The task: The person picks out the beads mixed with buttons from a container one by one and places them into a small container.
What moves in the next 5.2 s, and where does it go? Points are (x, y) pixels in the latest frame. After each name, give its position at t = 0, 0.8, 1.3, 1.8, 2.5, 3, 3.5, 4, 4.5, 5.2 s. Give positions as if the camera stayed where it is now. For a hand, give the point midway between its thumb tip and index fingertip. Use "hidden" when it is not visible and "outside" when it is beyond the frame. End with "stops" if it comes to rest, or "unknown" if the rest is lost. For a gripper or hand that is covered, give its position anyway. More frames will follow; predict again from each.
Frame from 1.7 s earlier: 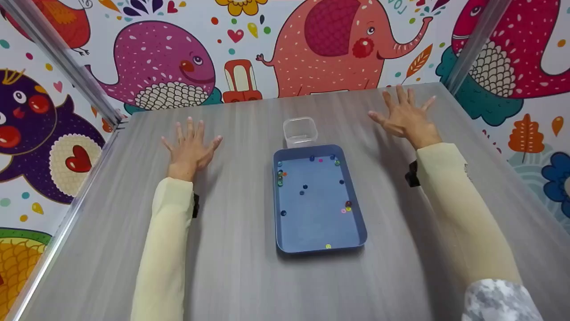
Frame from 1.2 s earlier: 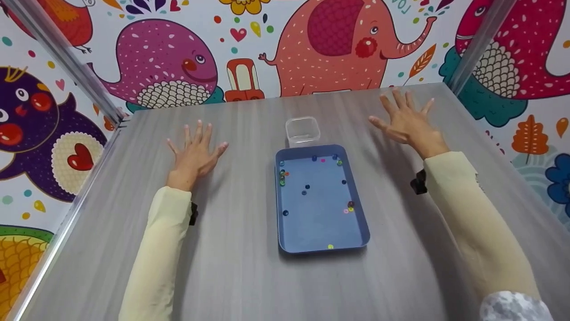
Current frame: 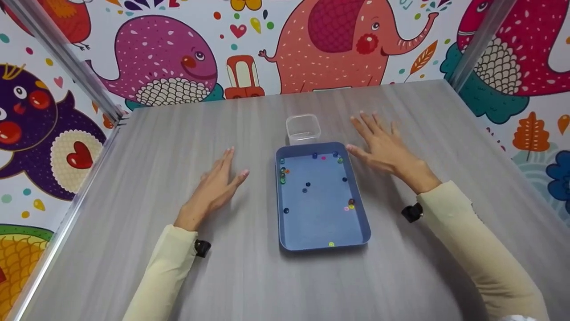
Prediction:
left hand: (240, 164) (269, 190) (276, 193) stops
right hand: (348, 137) (328, 158) (317, 162) (306, 171) (295, 180) (289, 181) (288, 182) stops

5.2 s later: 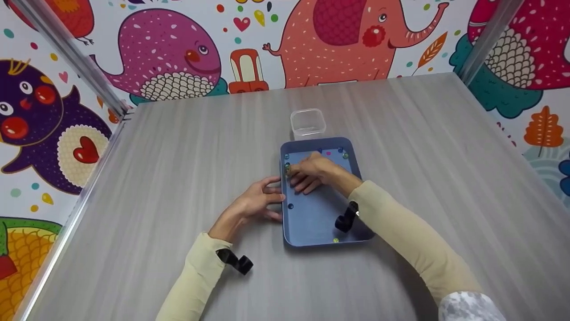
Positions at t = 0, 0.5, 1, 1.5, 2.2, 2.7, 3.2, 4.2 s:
light green bead: (289, 174) (292, 169) (295, 157) (301, 144) (309, 123) (310, 118) (311, 114) hidden
right hand: (290, 180) (293, 175) (296, 162) (302, 146) (311, 127) (311, 121) stops

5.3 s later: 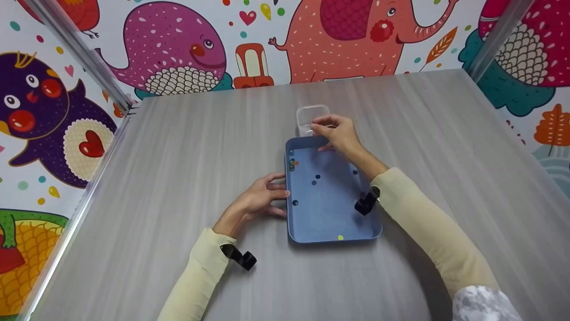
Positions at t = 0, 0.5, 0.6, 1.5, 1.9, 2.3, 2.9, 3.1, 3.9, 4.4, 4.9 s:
right hand: (311, 128) (302, 141) (300, 144) (292, 161) (292, 169) (293, 171) (292, 172) (292, 173) (293, 172) (293, 172) (295, 163)

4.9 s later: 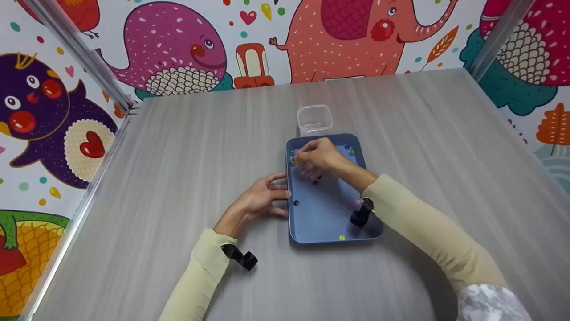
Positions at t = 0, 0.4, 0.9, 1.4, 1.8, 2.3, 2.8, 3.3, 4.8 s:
dark green bead: (295, 160) (300, 148) (311, 132) (317, 122) (321, 116) (322, 113) hidden hidden hidden
right hand: (296, 163) (302, 151) (313, 135) (319, 127) (323, 120) (324, 118) (327, 121) (325, 122) (311, 137)

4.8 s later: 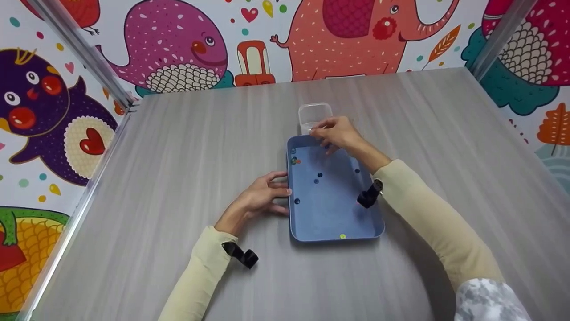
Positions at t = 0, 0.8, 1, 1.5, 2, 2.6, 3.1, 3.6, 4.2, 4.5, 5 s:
right hand: (312, 135) (300, 152) (298, 156) (294, 164) (293, 164) (293, 165) (293, 165) (293, 165) (295, 162) (295, 160) (297, 156)

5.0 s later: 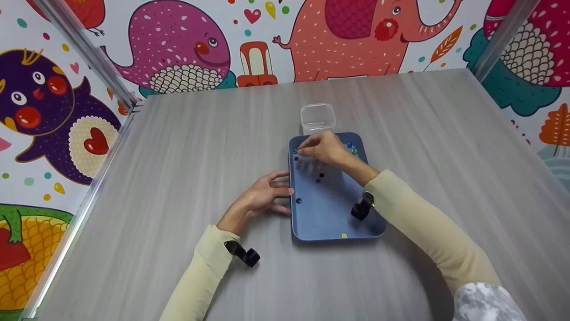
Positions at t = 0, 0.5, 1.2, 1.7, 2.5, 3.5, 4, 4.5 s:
olive yellow bead: (298, 152) (302, 145) (309, 137) (312, 129) (320, 121) hidden hidden hidden
right hand: (299, 156) (301, 150) (309, 142) (313, 133) (320, 126) stops

